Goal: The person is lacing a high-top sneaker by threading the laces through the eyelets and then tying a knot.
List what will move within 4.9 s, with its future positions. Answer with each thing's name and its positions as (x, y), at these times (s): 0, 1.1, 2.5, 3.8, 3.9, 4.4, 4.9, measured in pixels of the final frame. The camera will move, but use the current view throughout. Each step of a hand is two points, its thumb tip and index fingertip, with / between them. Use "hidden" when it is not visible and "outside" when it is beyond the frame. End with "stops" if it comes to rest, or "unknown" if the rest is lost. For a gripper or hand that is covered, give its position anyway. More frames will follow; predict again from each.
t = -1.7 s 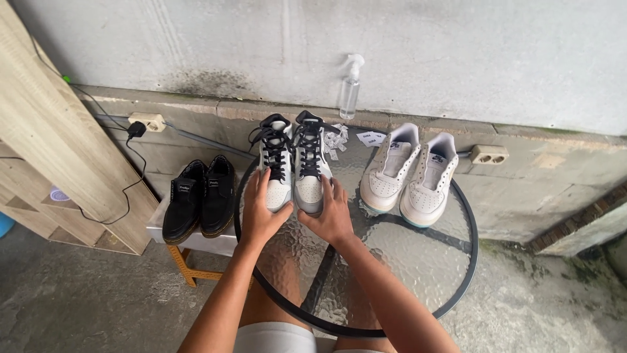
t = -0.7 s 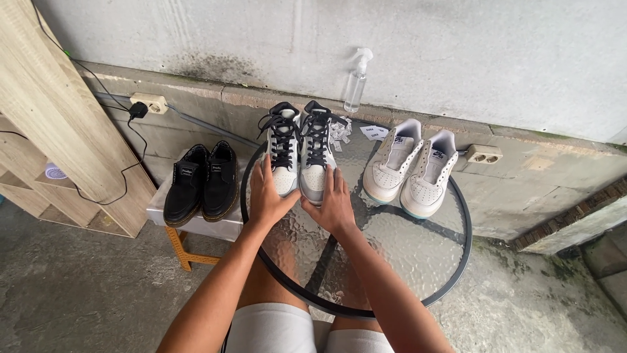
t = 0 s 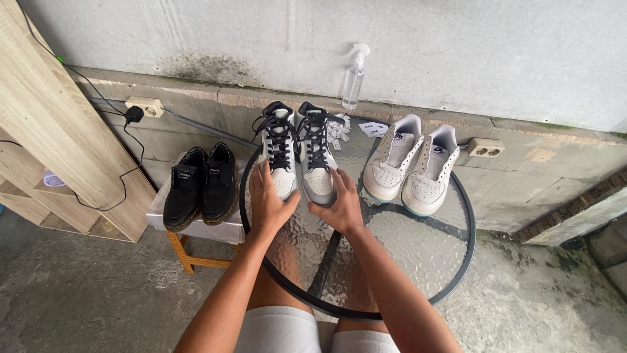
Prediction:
grey and white high-top sneaker with black laces: (279, 154) (285, 181) (342, 212) (323, 207) (322, 207) (321, 203) (318, 204)
grey and white high-top sneaker with black laces: (315, 154) (322, 150) (327, 139) (304, 142) stops
left hand: (297, 194)/(267, 161) (302, 198)/(262, 169) (334, 179)/(336, 167) (286, 180)/(291, 171) (293, 180)/(289, 176) (301, 227)/(288, 192) (301, 227)/(289, 194)
right hand: (311, 208)/(331, 169) (319, 201)/(337, 162) (375, 210)/(372, 183) (356, 232)/(361, 185) (357, 232)/(360, 182) (349, 149)/(344, 143) (340, 151)/(336, 144)

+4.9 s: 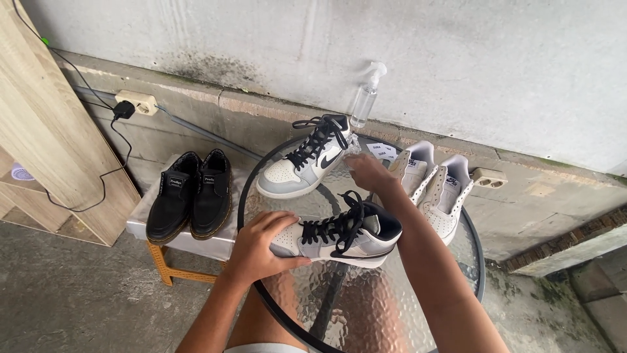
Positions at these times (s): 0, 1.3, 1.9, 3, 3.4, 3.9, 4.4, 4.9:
grey and white high-top sneaker with black laces: (331, 236) (345, 238) (348, 239) (346, 238) (342, 239) stops
small white silica gel packet: hidden (398, 200) (399, 197) (394, 208) (390, 213) (409, 200) hidden hidden
left hand: (310, 261)/(298, 221) (326, 225)/(308, 210) (372, 210)/(360, 206) (372, 210)/(358, 214) (365, 210)/(357, 216) (363, 210)/(357, 215) (363, 210)/(355, 215) (347, 277)/(336, 207)
right hand: (349, 172)/(344, 163) (396, 204)/(404, 197) (400, 199)/(407, 196) (394, 207)/(401, 203) (392, 206)/(397, 201) (400, 199)/(402, 187) (379, 206)/(384, 196) (365, 259)/(382, 201)

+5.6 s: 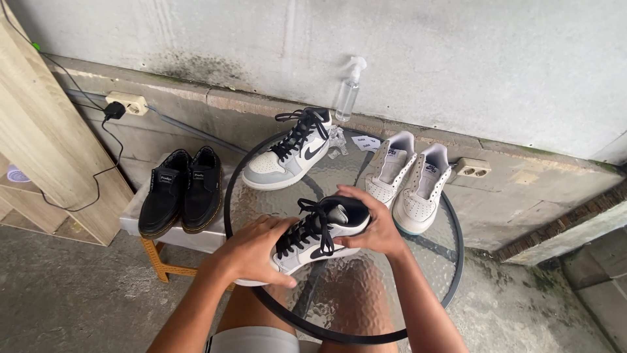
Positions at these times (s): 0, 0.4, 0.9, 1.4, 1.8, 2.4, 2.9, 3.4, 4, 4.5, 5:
grey and white high-top sneaker with black laces: (307, 238) (296, 216) (285, 202) (273, 191) (251, 156) (279, 153) (277, 151) (272, 156) (273, 165) stops
grey and white high-top sneaker with black laces: (291, 151) (291, 151) (286, 143) (309, 133) (332, 190) (336, 201) (332, 202) (332, 201) (330, 196) (332, 191) (325, 195)
left hand: (296, 290)/(301, 221) (299, 253)/(279, 209) (290, 239)/(262, 195) (281, 230)/(249, 188) (271, 191)/(232, 160) (293, 173)/(258, 164) (294, 170)/(257, 155) (290, 174)/(250, 158) (295, 187)/(267, 156) (346, 248)/(315, 199) (329, 241)/(303, 196)
right hand: (335, 241)/(341, 186) (326, 213)/(325, 153) (300, 135)/(309, 112) (317, 131)/(322, 130) (344, 158)/(346, 148) (331, 174)/(346, 161) (313, 196)/(346, 154) (316, 206)/(355, 156) (316, 201)/(356, 151) (311, 193)/(361, 156) (352, 172)/(374, 152)

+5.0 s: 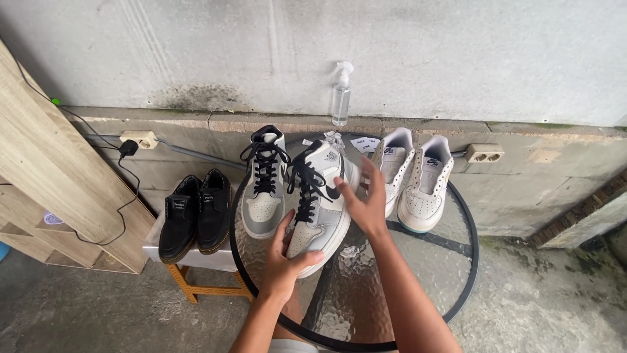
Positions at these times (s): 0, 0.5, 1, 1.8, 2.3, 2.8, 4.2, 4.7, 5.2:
grey and white high-top sneaker with black laces: (317, 206) (334, 211) (331, 205) (328, 212) (356, 226) (331, 219) (358, 232) stops
left hand: (320, 253)/(295, 210) (329, 264)/(321, 215) (361, 199)/(335, 186) (348, 217)/(320, 184) (341, 287)/(327, 226) (336, 277)/(302, 227) (342, 260)/(332, 197) (342, 264)/(334, 207) (344, 259)/(334, 208)
right hand: (337, 181)/(361, 157) (362, 186)/(365, 166) (360, 193)/(369, 161) (371, 170)/(352, 157) (396, 195)/(361, 160) (361, 175)/(347, 160) (363, 242)/(400, 216) (385, 234)/(398, 213) (341, 165)/(335, 163)

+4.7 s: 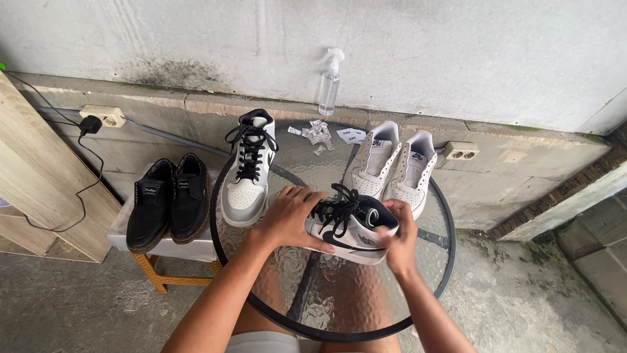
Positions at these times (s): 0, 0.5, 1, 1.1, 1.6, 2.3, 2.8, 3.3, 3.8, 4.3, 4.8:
small white silica gel packet: (319, 150) (319, 150) (319, 150) (319, 150) (319, 150) (319, 150) (295, 170) (307, 152) (382, 182) (423, 194) hidden
right hand: (377, 225)/(388, 205) (331, 155)/(325, 152) (328, 166)/(317, 158) (326, 172)/(318, 163) (333, 166)/(315, 158) (327, 168)/(318, 170) (316, 185)/(315, 181) (330, 172)/(324, 169) (383, 201)/(378, 188) (389, 201)/(386, 194) (403, 185)/(387, 184)

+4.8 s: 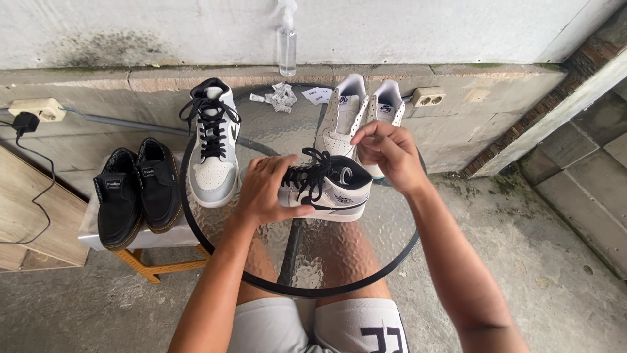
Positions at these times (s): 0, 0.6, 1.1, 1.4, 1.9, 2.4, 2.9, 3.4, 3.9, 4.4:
grey and white high-top sneaker with black laces: (315, 187) (314, 188) (314, 188) (313, 188) (315, 188) (319, 191) (332, 199) (309, 176) (301, 165) (278, 134)
left hand: (317, 212)/(300, 160) (349, 176)/(330, 179) (336, 174)/(330, 163) (336, 171)/(328, 163) (343, 171)/(325, 162) (304, 224)/(302, 167) (306, 261)/(310, 178) (298, 253)/(276, 187) (316, 231)/(274, 180) (298, 182)/(250, 158)
right hand: (368, 140)/(353, 141) (352, 171)/(343, 167) (363, 147)/(363, 152) (359, 122)/(369, 159) (369, 152)/(367, 142) (338, 212)/(358, 162) (359, 198)/(369, 159) (351, 141)/(367, 103) (330, 147)/(336, 120) (289, 175)/(288, 154)

